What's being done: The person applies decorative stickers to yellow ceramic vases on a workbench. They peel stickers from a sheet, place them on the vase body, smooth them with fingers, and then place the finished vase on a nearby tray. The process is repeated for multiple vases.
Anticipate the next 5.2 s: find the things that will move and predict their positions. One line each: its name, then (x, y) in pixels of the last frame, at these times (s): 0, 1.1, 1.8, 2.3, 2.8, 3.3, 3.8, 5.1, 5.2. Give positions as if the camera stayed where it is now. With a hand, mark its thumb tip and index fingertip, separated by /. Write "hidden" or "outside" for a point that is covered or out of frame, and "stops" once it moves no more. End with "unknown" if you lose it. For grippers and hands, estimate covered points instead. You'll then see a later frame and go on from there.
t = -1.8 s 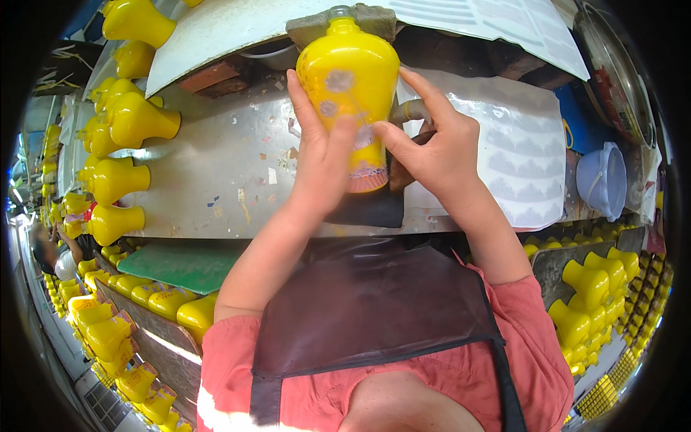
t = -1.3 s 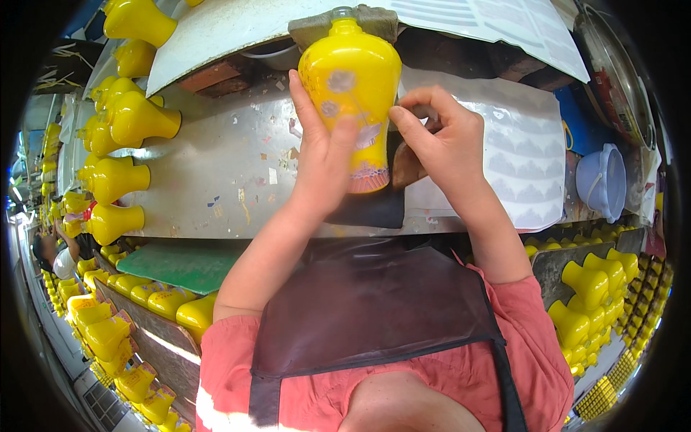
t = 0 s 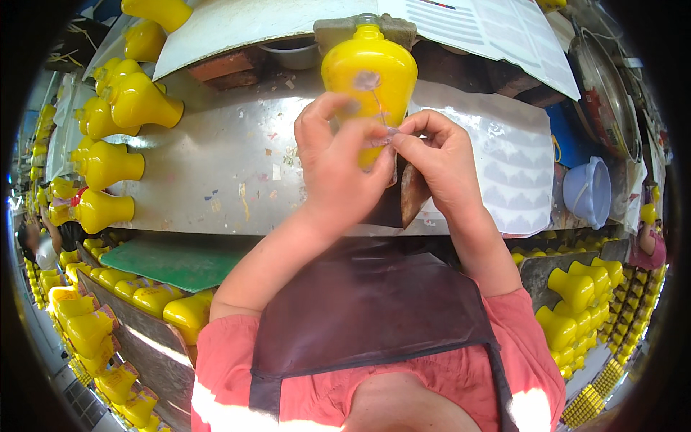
brown flat scraper: (412, 194) (425, 192) (426, 192) (443, 184) (433, 187) (425, 175) (409, 176) (411, 189) (413, 185)
left hand: (380, 146)/(376, 133) (385, 150)/(380, 134) (385, 150)/(381, 133) (387, 150)/(379, 135) (383, 151)/(378, 135) (363, 131)/(338, 88) (376, 134)/(331, 82) (362, 119)/(325, 81) (355, 113)/(322, 75)
right hand: (390, 135)/(396, 136) (400, 142)/(403, 138) (393, 139)/(405, 136) (412, 139)/(415, 132) (405, 132)/(409, 132) (399, 117)/(409, 84) (398, 122)/(419, 80) (382, 130)/(416, 74) (382, 128)/(418, 72)

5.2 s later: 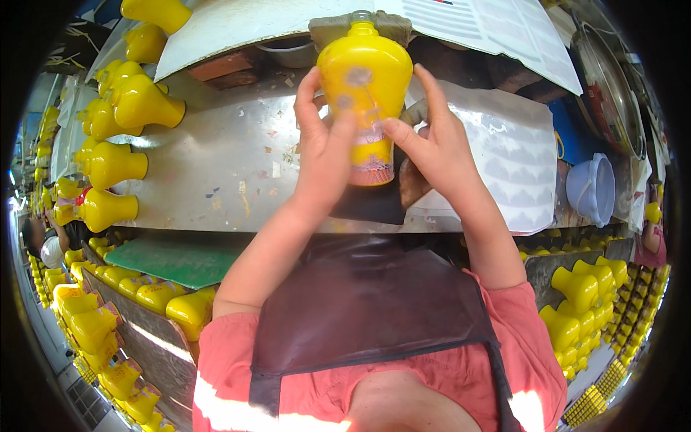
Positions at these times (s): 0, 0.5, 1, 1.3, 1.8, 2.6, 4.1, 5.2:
brown flat scraper: (411, 181) (410, 173) (421, 172) (438, 148) (393, 60) (378, 152) (343, 170) (416, 131)
left hand: (351, 110)/(319, 73) (357, 115)/(329, 63) (357, 115)/(328, 63) (386, 130)/(323, 59) (386, 133)/(317, 63) (313, 63)/(358, 58) (326, 112)/(331, 74) (355, 54)/(355, 43)
right hand: (379, 124)/(415, 68) (379, 114)/(419, 59) (390, 123)/(416, 58) (432, 86)/(425, 63) (392, 65)/(386, 38) (395, 148)/(395, 146) (361, 198)/(341, 186) (385, 82)/(378, 59)

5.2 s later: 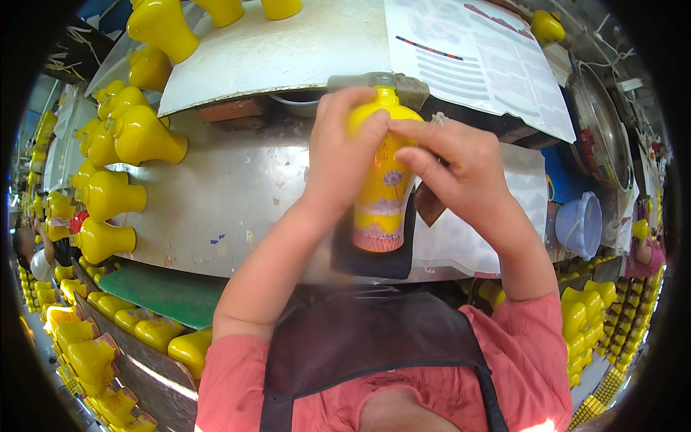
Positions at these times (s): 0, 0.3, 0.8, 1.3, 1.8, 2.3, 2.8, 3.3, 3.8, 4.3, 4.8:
brown flat scraper: (429, 203) (432, 197) (436, 204) (431, 202) (443, 208) (448, 119) (412, 92) (391, 171) (393, 199) (404, 198) (432, 159)
left hand: (371, 116)/(370, 101) (364, 111)/(367, 102) (373, 116)/(372, 104) (351, 116)/(365, 105) (377, 144)/(363, 104) (387, 172)/(359, 104) (393, 125)/(374, 88) (371, 106)/(373, 94) (335, 108)/(356, 96) (354, 130)/(339, 98) (391, 192)/(325, 122)
right hand: (403, 153)/(397, 128) (404, 155)/(400, 99) (393, 166)/(399, 105) (397, 166)/(392, 111) (407, 163)/(387, 113) (444, 95)/(431, 78) (426, 89)/(417, 69) (411, 203)/(396, 190) (416, 207)/(414, 194) (410, 201)/(420, 193) (429, 160)/(450, 138)

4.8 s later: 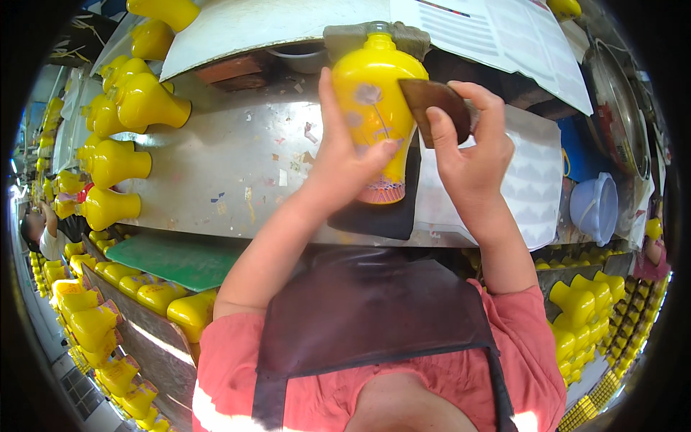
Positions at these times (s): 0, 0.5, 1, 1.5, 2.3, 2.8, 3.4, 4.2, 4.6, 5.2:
brown flat scraper: (434, 108) (414, 61) (416, 118) (442, 90) (358, 181) (454, 68) (425, 190) stops
left hand: (392, 145)/(324, 75) (398, 146)/(329, 74) (383, 192)/(355, 107) (391, 185)/(372, 117) (382, 192)/(348, 116) (371, 79)/(347, 50) (371, 98)/(325, 56) stops
right hand: (431, 110)/(454, 86) (414, 65)/(424, 37) (414, 120)/(432, 97) (440, 101)/(454, 86) (378, 189)/(358, 169) (468, 50)/(464, 33) (409, 135)/(428, 93) (409, 131)/(429, 90) stops

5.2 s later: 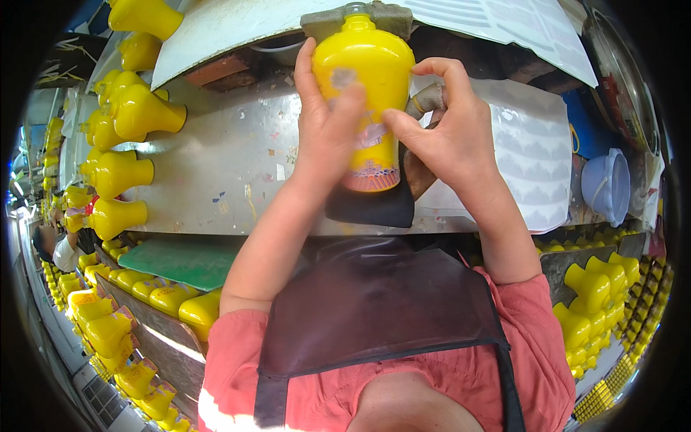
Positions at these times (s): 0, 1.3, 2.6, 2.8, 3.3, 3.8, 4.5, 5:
brown flat scraper: (418, 173) (429, 176) (419, 71) (366, 177) (421, 64) (371, 21) (375, 121) (429, 180)
left hand: (357, 84)/(310, 44) (384, 184)/(316, 96) (382, 183)/(322, 91) (381, 175)/(328, 94) (380, 120)/(309, 57) (403, 93)/(331, 40) (310, 48)/(347, 41) (279, 61)/(329, 54)
right hand: (398, 111)/(421, 71) (402, 119)/(416, 71) (432, 90)/(433, 67) (405, 177)/(397, 183) (413, 73)/(420, 44) (374, 14)/outside (396, 148)/(385, 135) (420, 117)/(420, 81)

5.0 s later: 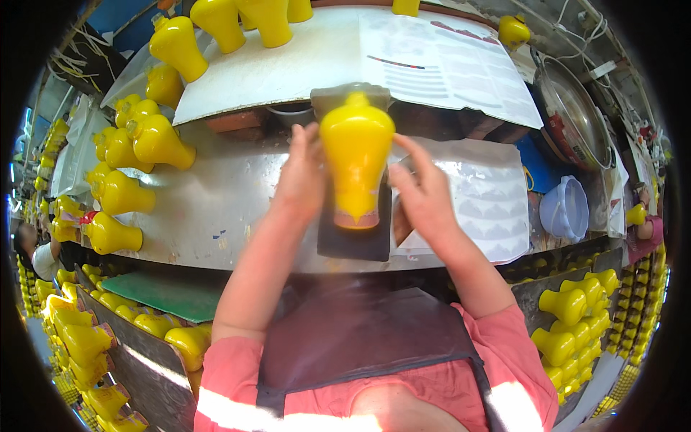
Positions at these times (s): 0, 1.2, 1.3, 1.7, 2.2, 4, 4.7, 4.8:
brown flat scraper: (402, 221) (443, 160) (446, 137) (439, 125) (439, 125) (415, 151) (430, 173) (429, 189)
thin patterned decal strip: (396, 63) (396, 63) (396, 63) (395, 64) (392, 63) (362, 100) (367, 116) (367, 125)
left hand: (291, 122)/(326, 122) (343, 153)/(319, 123) (350, 155)/(315, 121) (358, 162)/(314, 123) (363, 158)/(317, 121) (344, 98)/(338, 106) (347, 113)/(347, 112) (346, 121)/(346, 117)
right hand: (393, 172)/(394, 145) (433, 109)/(431, 109) (440, 92)/(438, 87) (428, 80)/(425, 80) (426, 78)/(418, 77) (385, 108)/(383, 109) (409, 97)/(393, 119) (404, 110)/(394, 130)

